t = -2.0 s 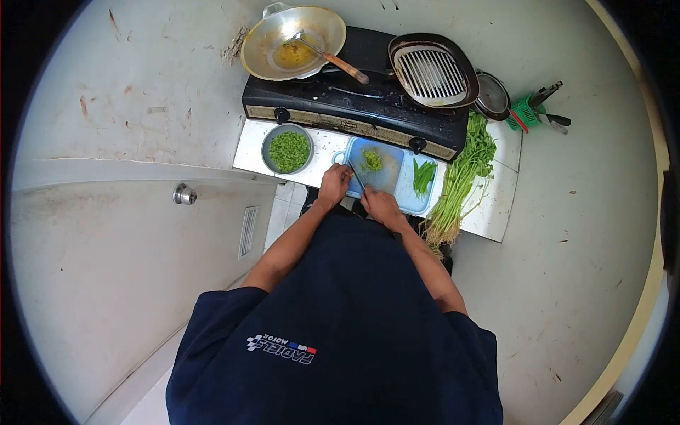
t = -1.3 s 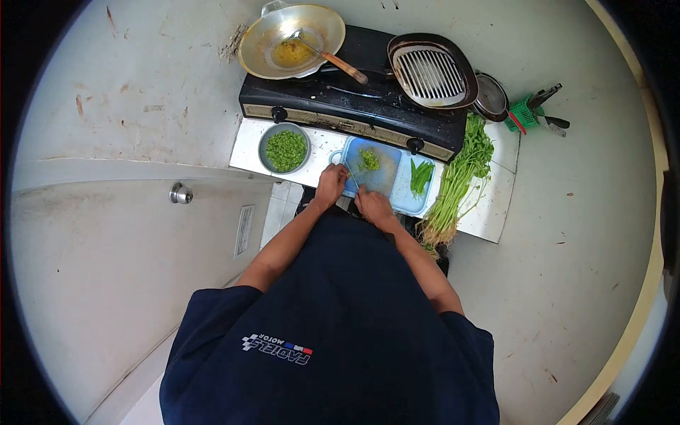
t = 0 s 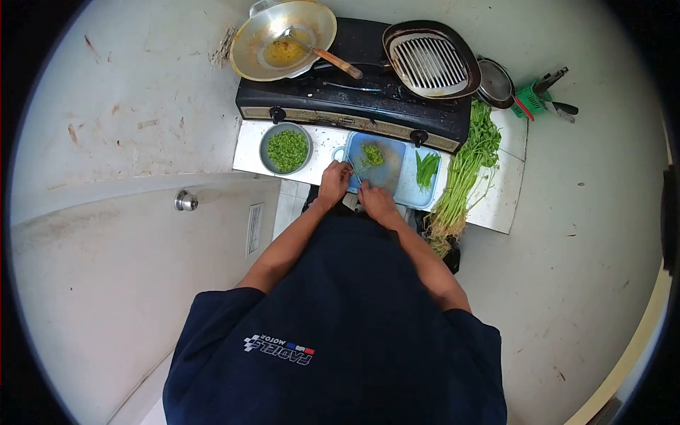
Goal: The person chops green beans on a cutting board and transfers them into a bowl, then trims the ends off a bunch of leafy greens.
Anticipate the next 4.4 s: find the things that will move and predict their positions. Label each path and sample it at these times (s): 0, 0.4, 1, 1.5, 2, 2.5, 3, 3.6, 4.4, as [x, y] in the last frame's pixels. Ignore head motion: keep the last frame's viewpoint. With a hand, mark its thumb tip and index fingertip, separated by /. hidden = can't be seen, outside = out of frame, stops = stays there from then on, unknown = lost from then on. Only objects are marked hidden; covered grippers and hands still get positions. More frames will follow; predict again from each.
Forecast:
right hand: [359, 191]/[367, 187] [361, 191]/[368, 186] [370, 189]/[377, 186] [369, 191]/[376, 187] [370, 188]/[373, 185] [373, 190]/[374, 187] [372, 189]/[375, 188] [371, 191]/[375, 189] [366, 186]/[370, 186]

